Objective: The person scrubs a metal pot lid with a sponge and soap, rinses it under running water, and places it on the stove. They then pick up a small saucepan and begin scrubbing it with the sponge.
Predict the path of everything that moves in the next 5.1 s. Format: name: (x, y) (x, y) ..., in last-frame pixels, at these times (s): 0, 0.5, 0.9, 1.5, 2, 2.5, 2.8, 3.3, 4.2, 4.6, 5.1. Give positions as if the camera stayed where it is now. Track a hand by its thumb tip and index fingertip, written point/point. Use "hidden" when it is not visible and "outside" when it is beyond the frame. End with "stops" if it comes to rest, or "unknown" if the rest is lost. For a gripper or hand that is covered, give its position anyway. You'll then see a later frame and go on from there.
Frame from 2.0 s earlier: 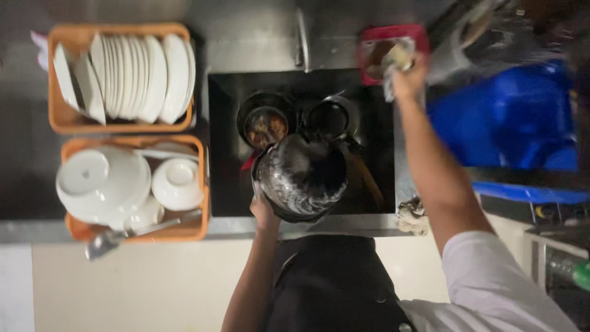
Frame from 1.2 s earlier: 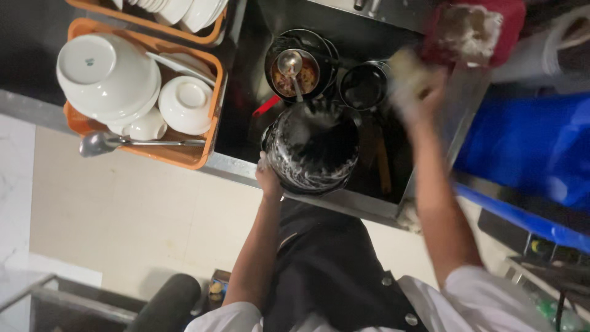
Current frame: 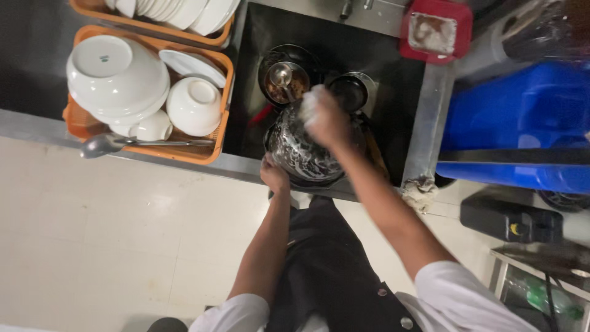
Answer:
large metal pot with blackened bottom: (310, 143) (313, 148) (321, 151) (315, 151) (316, 148) (318, 145) (324, 141) (328, 142) (325, 144) stops
soapy sponge: (312, 104) (304, 101) (288, 136) (306, 95) (306, 97) (340, 100) (298, 121) (294, 136) (353, 150) (355, 132) (371, 120)
left hand: (268, 153)/(269, 155) (270, 157)/(270, 159) (270, 158)/(271, 160) (273, 159)/(273, 161) (273, 158)/(273, 157) (275, 154)/(275, 155) (276, 149)/(277, 150) (277, 149)/(276, 149) (280, 147)/(279, 151) (280, 147)/(280, 150) (282, 142)/(283, 146)
right hand: (313, 118)/(315, 102) (302, 120)/(302, 107) (289, 142)/(290, 129) (304, 110)/(305, 95) (300, 107)/(306, 97) (328, 112)/(327, 96) (297, 128)/(302, 112) (295, 138)/(297, 126) (334, 156)/(341, 145) (339, 141)/(341, 130) (357, 127)/(360, 119)

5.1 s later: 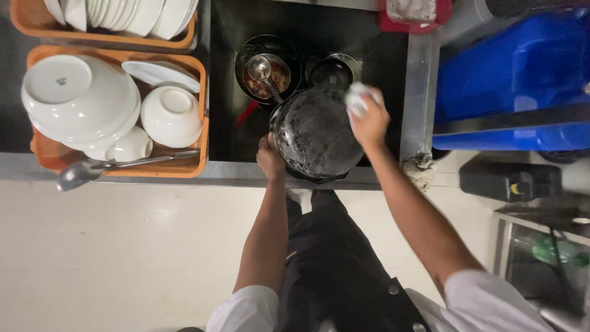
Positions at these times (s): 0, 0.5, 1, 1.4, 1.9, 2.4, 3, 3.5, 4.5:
soapy sponge: (358, 99) (358, 100) (329, 79) (289, 133) (296, 144) (327, 136) (374, 111) (339, 75) (300, 143)
right hand: (344, 108)/(346, 98) (344, 108)/(347, 96) (322, 89)/(323, 77) (292, 140)/(290, 131) (296, 153)/(302, 146) (325, 137)/(335, 127) (365, 111)/(375, 104) (336, 81)/(340, 75) (304, 152)/(301, 142)

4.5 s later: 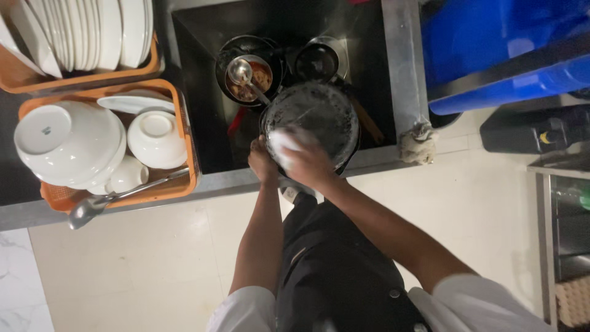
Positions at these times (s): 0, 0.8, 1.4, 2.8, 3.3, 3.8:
soapy sponge: (283, 145) (321, 86) (320, 72) (283, 105) (309, 138) (342, 114)
right hand: (290, 152)/(284, 144) (314, 101)/(310, 91) (308, 82)/(306, 75) (286, 123)/(280, 113) (304, 146)/(301, 137) (324, 130)/(323, 118)

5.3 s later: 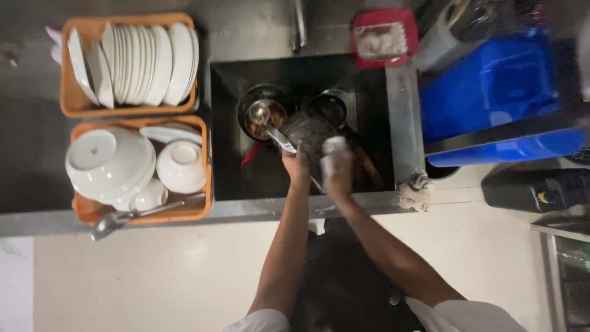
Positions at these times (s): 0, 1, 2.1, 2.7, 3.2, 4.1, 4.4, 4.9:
large metal pot with blackened bottom: (309, 148) (320, 145) (288, 99) (284, 120) (298, 122) (297, 135) (296, 140) (297, 130)
soapy sponge: (333, 152) (324, 96) (284, 114) (279, 135) (283, 107) (300, 88) (300, 101) (349, 103)
left hand: (299, 142)/(297, 140) (288, 143)/(290, 148) (254, 132)/(266, 119) (258, 123)/(260, 121) (272, 122)/(276, 125) (290, 139)/(286, 129) (282, 137)/(280, 130) (250, 124)/(254, 123)
right hand: (329, 160)/(335, 147) (320, 105)/(319, 94) (283, 126)/(286, 119) (283, 139)/(276, 129) (287, 116)/(282, 110) (298, 94)/(298, 84) (298, 104)/(303, 94) (331, 104)/(323, 106)

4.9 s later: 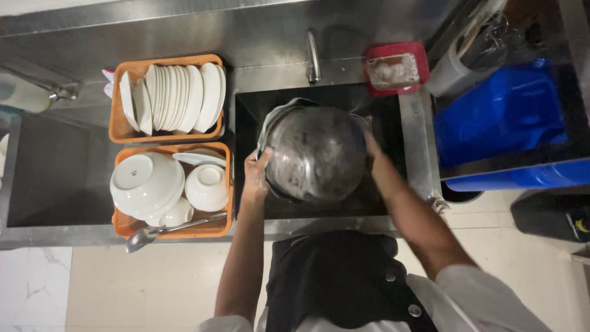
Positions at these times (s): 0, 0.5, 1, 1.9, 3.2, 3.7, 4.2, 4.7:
large metal pot with blackened bottom: (313, 152) (307, 142) (304, 143) (296, 132) (303, 137) (314, 159) (311, 154) (292, 165)
soapy sponge: (362, 127) (303, 147) (310, 144) (331, 114) (301, 134) (310, 129) (339, 107) (377, 72)
left hand: (270, 147)/(274, 146) (284, 149)/(288, 148) (274, 146)/(278, 143) (304, 155)/(301, 150) (291, 142)/(292, 146) (297, 156)/(296, 157) (279, 153)/(283, 158) (283, 165)/(282, 166)
right hand: (345, 128)/(338, 130) (301, 158)/(302, 149) (305, 152)/(305, 148) (324, 123)/(327, 115) (308, 140)/(305, 134) (312, 131)/(310, 127) (337, 115)/(336, 120) (377, 75)/(379, 76)

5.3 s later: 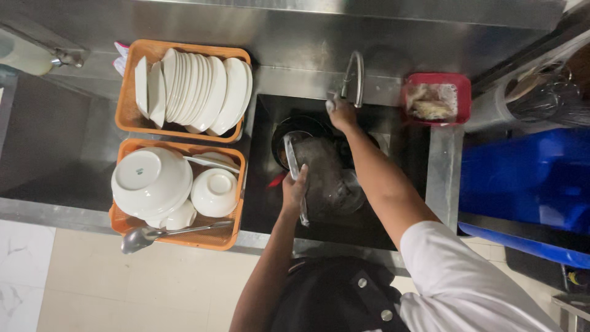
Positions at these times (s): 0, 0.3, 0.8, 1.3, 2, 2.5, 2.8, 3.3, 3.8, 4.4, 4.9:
large metal pot with blackened bottom: (315, 175) (314, 170) (354, 143) (359, 165) (344, 148) (357, 152) (358, 155) (355, 152) (370, 159) (362, 151) (355, 159)
metal faucet handle: (336, 96) (348, 87) stops
left hand: (304, 167)/(304, 175) (313, 161)/(311, 166) (353, 136)/(354, 135) (357, 117)/(358, 123) (356, 132)/(345, 118) (364, 134)/(361, 128) (367, 139)/(361, 134) (368, 139)/(371, 127) (384, 119)/(380, 122) (360, 138)/(361, 132) (349, 126)/(358, 131)
right hand: (327, 97)/(337, 91) (347, 96)/(343, 97) (337, 115)/(346, 121) (344, 172)/(346, 177) (363, 99)/(358, 119) (371, 108)/(363, 119) (380, 101)/(367, 114) (373, 117)/(380, 127) (331, 172)/(334, 179) (370, 97)/(362, 100) (346, 136)/(357, 141)

